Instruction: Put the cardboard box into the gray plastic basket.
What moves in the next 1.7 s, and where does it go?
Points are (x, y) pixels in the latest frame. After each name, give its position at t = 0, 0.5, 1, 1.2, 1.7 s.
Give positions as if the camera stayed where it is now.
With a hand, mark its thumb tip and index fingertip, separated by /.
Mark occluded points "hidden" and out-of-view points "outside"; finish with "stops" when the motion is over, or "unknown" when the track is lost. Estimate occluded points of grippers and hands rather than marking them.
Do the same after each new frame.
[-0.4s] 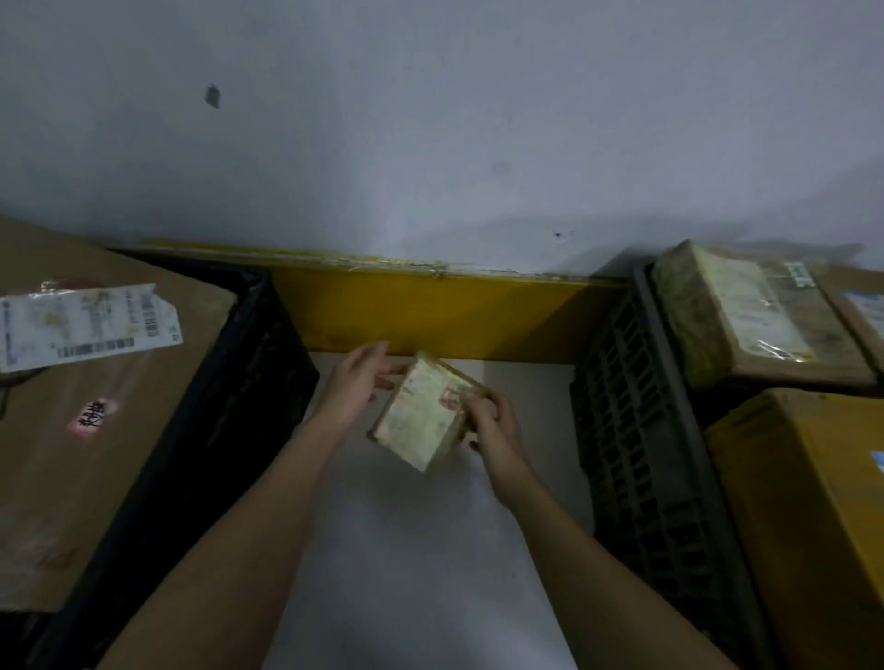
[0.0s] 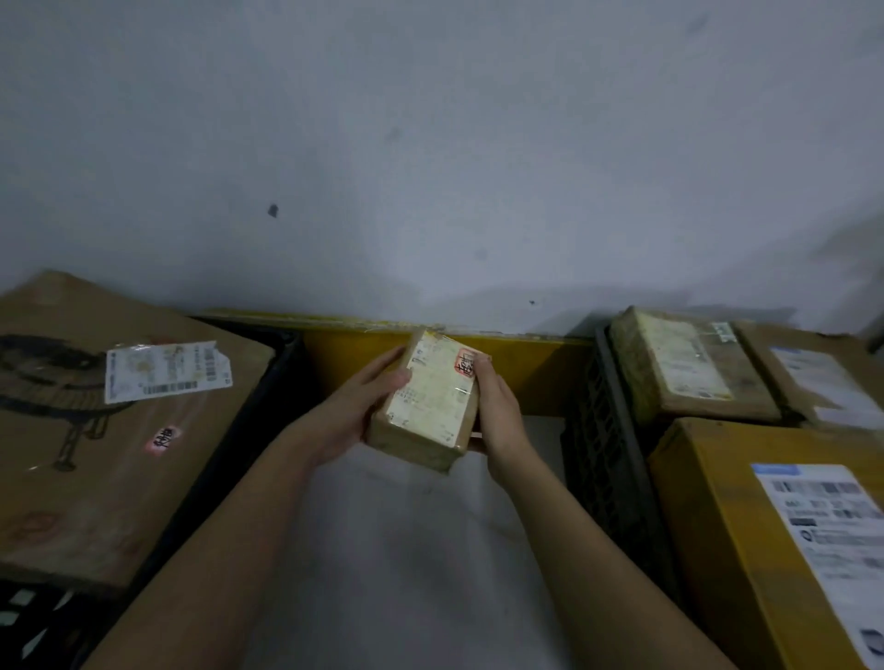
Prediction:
small taped cardboard box with pale label and red sticker: (427, 399) (554, 324) (813, 311) (760, 318) (715, 332)
left hand: (413, 376)/(413, 350) (530, 297)/(496, 277) (842, 442)/(767, 359) (818, 473)/(752, 408) (802, 466)/(750, 428)
right hand: (481, 357)/(459, 374) (593, 311)/(602, 282) (878, 292)/(863, 302) (816, 299)/(807, 311) (756, 319)/(755, 329)

